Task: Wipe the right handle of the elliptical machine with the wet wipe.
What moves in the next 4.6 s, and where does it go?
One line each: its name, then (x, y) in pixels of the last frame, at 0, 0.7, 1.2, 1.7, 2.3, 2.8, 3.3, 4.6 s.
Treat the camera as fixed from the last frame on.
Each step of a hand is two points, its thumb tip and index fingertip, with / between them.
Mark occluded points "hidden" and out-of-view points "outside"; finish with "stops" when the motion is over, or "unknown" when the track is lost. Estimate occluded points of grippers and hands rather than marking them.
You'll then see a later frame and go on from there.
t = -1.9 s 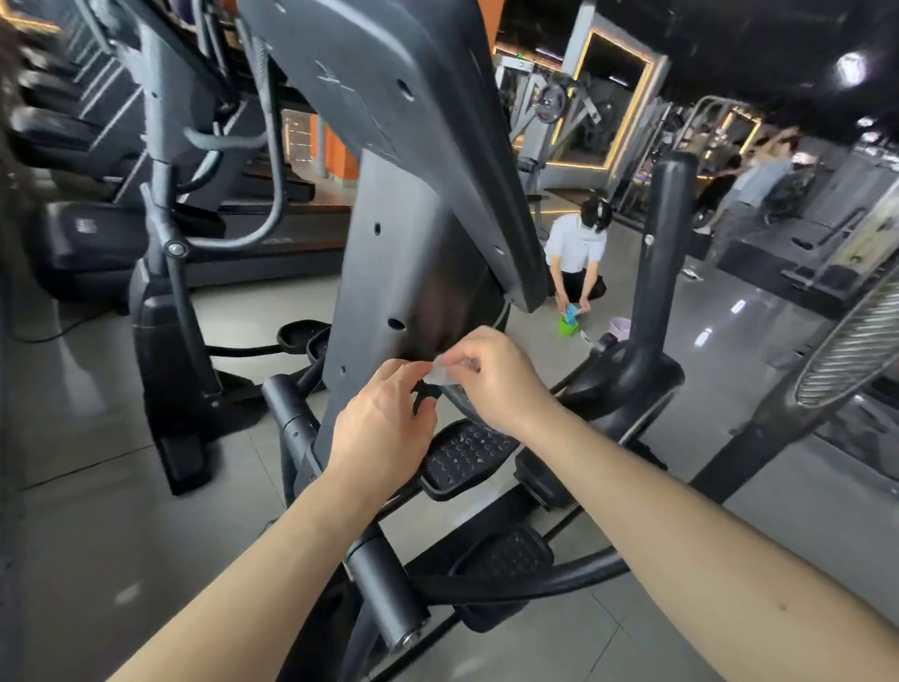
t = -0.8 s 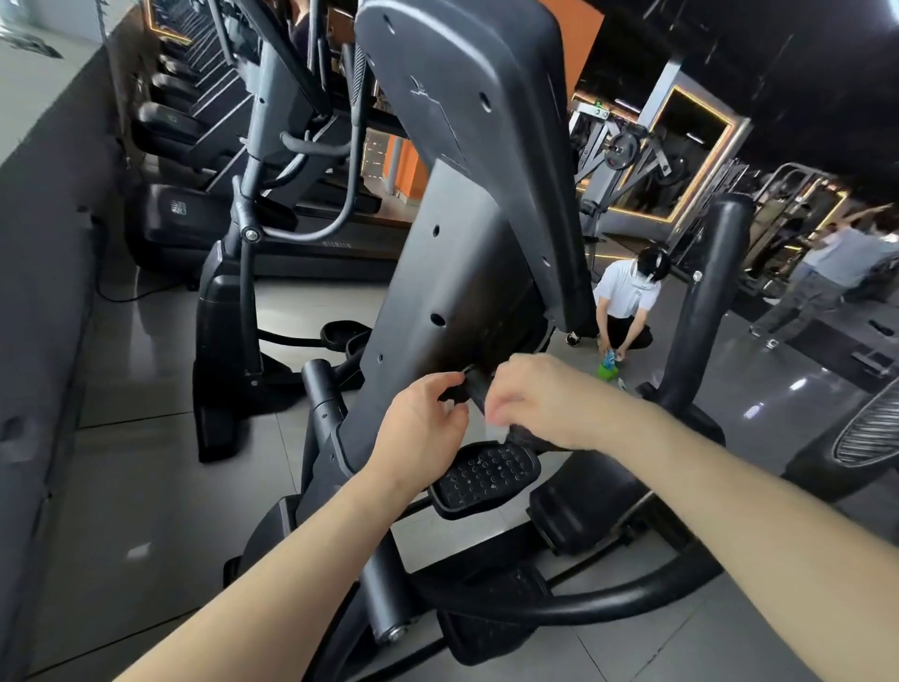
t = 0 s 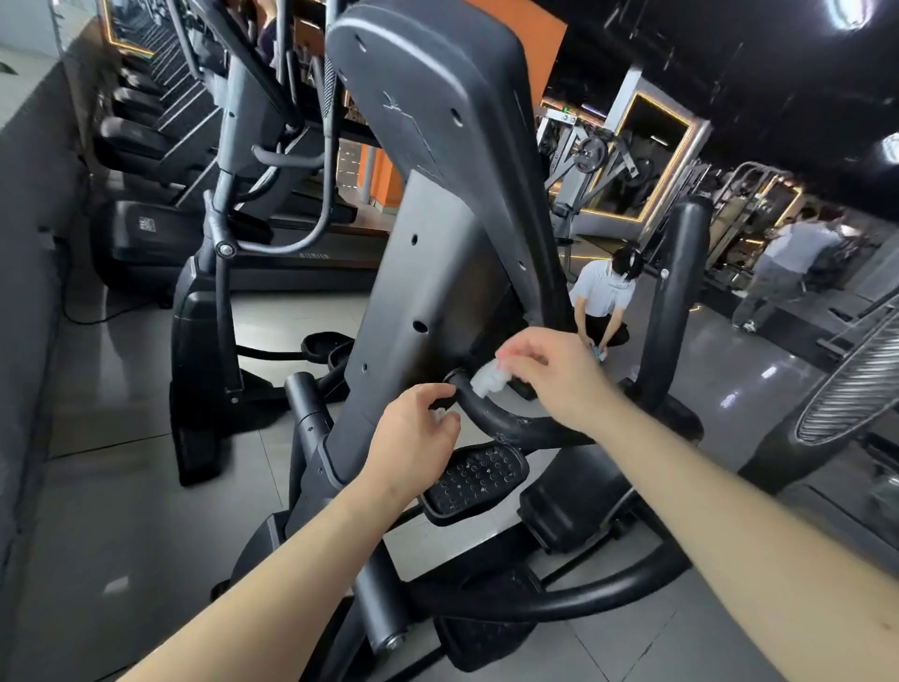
small white wet wipe: (489, 378) (468, 388) (475, 404) hidden hidden hidden (473, 414) (466, 417)
left hand: (448, 411)/(452, 385) (444, 404)/(450, 385) (452, 402)/(458, 383) (432, 406)/(447, 384) (440, 415)/(449, 385) (447, 403)/(461, 380) (450, 406)/(469, 391) (445, 397)/(463, 373)
right hand: (507, 360)/(497, 363) (483, 389)/(478, 390) (486, 401)/(481, 406) (463, 400)/(450, 400) (490, 430)/(485, 445) (553, 440)/(545, 451) (480, 425)/(475, 414) (485, 412)/(469, 412)

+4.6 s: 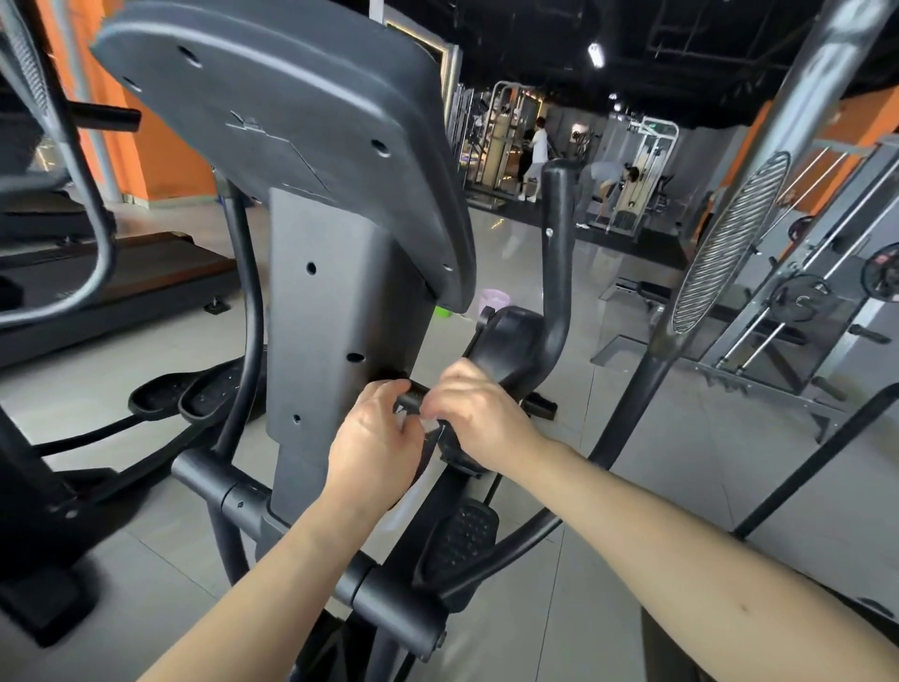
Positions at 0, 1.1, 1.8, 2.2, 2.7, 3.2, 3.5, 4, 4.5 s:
small white wet wipe: (428, 422) (498, 411) (447, 410) (480, 373) (504, 398) (509, 414) (504, 430) (532, 395) (487, 412)
crumpled white wet wipe wad: hidden hidden hidden hidden (443, 401) (468, 397) (470, 403) hidden hidden
left hand: (403, 413)/(407, 382) (396, 411)/(408, 385) (401, 411)/(410, 387) (402, 409)/(410, 387) (465, 400)/(465, 386) (498, 406)/(510, 402) (492, 412)/(502, 413) (441, 413)/(444, 399) (417, 406)/(440, 388)
right hand: (443, 408)/(431, 416) (495, 387)/(489, 406) (456, 394)/(446, 404) (493, 359)/(481, 369) (516, 401)/(508, 397) (532, 419)/(524, 402) (498, 434)/(499, 413) (536, 393)/(530, 386) (494, 409)/(480, 421)

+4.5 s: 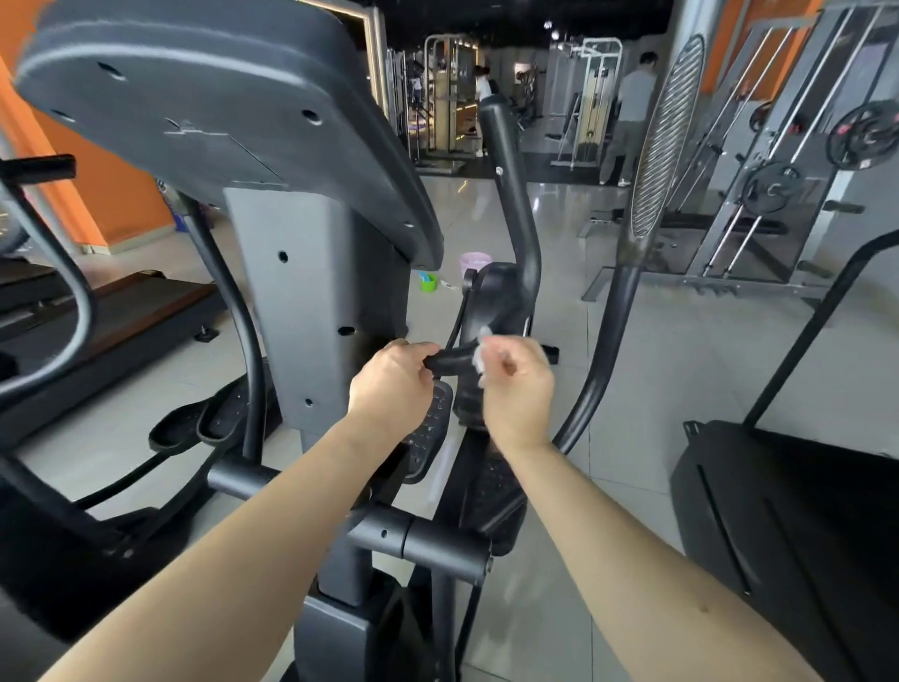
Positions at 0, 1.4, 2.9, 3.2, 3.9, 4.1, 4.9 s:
small white wet wipe: (480, 353) (420, 360) (444, 363) (488, 346) (455, 360) (493, 310) (501, 341)
left hand: (416, 364)/(433, 343) (395, 377)/(401, 361) (411, 382)/(402, 345) (420, 383)/(401, 345) (455, 354)/(427, 358) (452, 355)/(429, 351) (446, 361)/(427, 351)
right hand: (486, 349)/(476, 363) (430, 365)/(426, 365) (473, 354)/(466, 381) (519, 346)/(513, 367) (471, 354)/(457, 363) (518, 307)/(503, 314) (506, 349)/(501, 340)

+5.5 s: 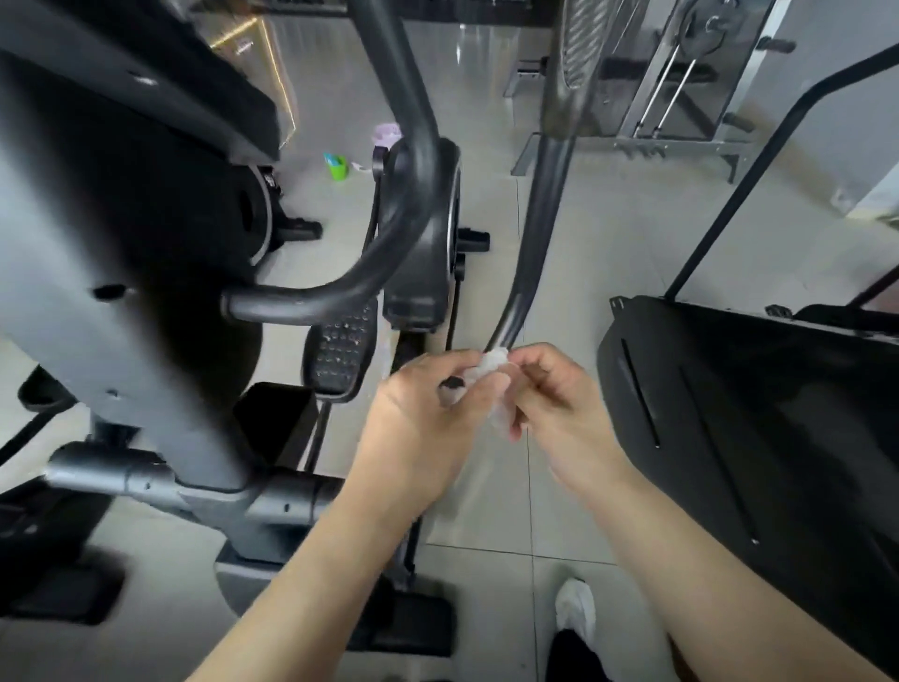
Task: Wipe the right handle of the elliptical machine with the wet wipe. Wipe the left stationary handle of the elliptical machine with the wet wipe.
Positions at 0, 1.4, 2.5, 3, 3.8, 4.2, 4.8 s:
small white wet wipe: (487, 374) (504, 174) (411, 96) (415, 5) (477, 33) (457, 59) (416, 42)
crumpled white wet wipe wad: hidden (511, 193) (451, 123) (460, 30) (489, 68) (466, 50) (457, 77)
left hand: (494, 373)/(494, 368) (513, 162)/(504, 174) (424, 114)/(425, 103) (410, 6)/(419, 24) outside/(464, 43) (482, 20)/(454, 59) (430, 67)/(417, 69)
right hand: (501, 375)/(499, 379) (499, 176)/(490, 170) (408, 90)/(407, 84) outside (484, 42)/(464, 36) (455, 63)/(454, 62) (398, 56)/(409, 32)

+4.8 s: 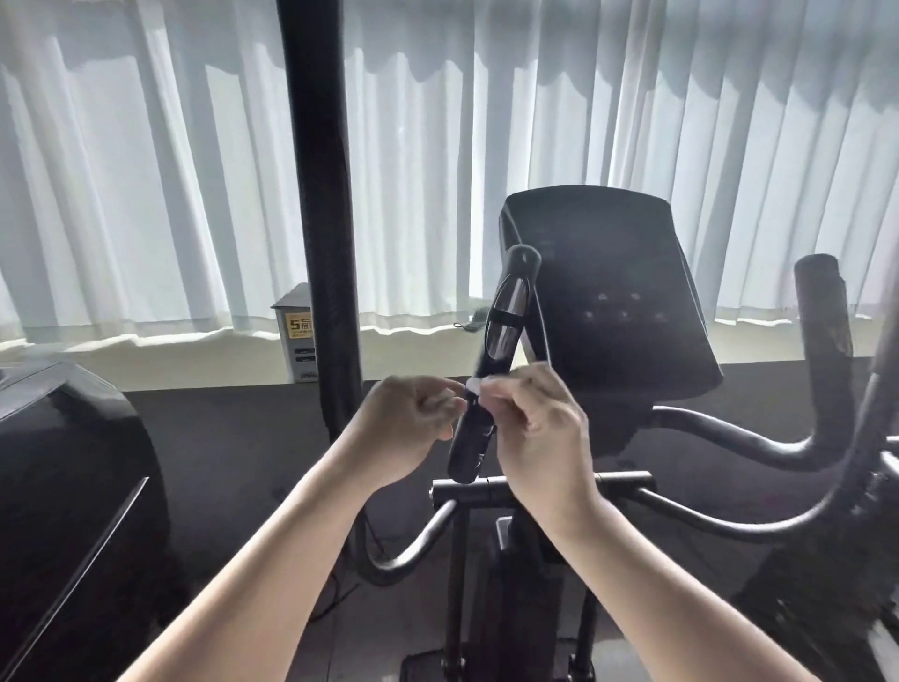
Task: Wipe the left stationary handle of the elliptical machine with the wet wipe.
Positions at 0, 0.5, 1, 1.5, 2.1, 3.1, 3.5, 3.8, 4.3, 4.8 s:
small white wet wipe: (475, 385) (478, 375) (475, 435) (468, 480) (477, 481) (479, 448) (530, 431) (517, 420) (492, 430) (485, 461)
crumpled white wet wipe wad: (437, 401) (434, 411) (434, 423) (427, 462) (431, 468) (427, 462) stops
left hand: (462, 398)/(471, 394) (453, 411)/(470, 410) (459, 421)/(468, 420) (457, 459)/(470, 451) (463, 464)/(466, 450) (456, 465)/(465, 453) (458, 464)/(463, 460) (457, 463)/(461, 450) stops
right hand: (492, 396)/(483, 383) (490, 377)/(484, 369) (485, 440)/(483, 435) (479, 479)/(476, 476) (480, 480)/(482, 478) (482, 435)/(482, 441) (533, 425)/(530, 434) (513, 415)/(511, 421) (488, 420)/(488, 427) (481, 463)/(482, 466)

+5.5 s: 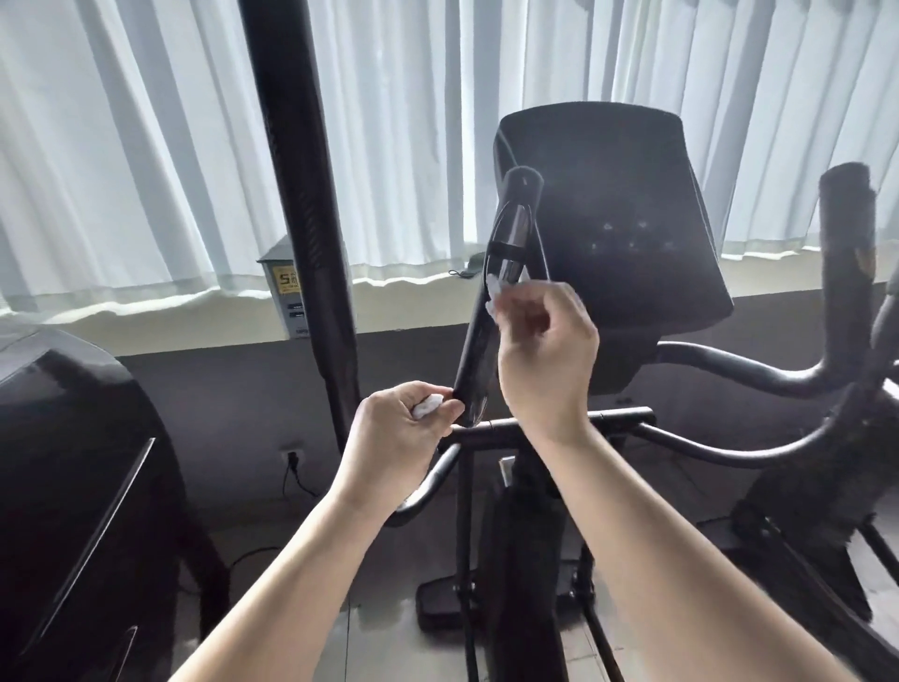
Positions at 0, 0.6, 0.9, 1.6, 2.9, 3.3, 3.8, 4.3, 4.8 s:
small white wet wipe: (493, 291) (450, 388) (511, 215) (510, 162) (478, 531) (495, 504) (552, 151) (507, 185) (489, 200)
crumpled white wet wipe wad: (427, 406) (423, 416) (430, 345) (461, 264) (446, 510) (437, 470) (433, 246) (463, 242) (453, 254)
left hand: (456, 403)/(457, 402) (452, 412)/(456, 405) (461, 337)/(468, 334) (490, 260)/(501, 269) (458, 488)/(480, 498) (436, 420)/(457, 481) (428, 255)/(483, 250) (483, 225)/(481, 272) (482, 238)/(496, 242)
right hand: (500, 304)/(502, 299) (470, 395)/(457, 387) (533, 220)/(525, 234) (533, 166)/(519, 170) (468, 523)/(488, 499) (500, 483)/(505, 481) (558, 155)/(563, 137) (515, 198)/(499, 195) (510, 204)/(491, 207)

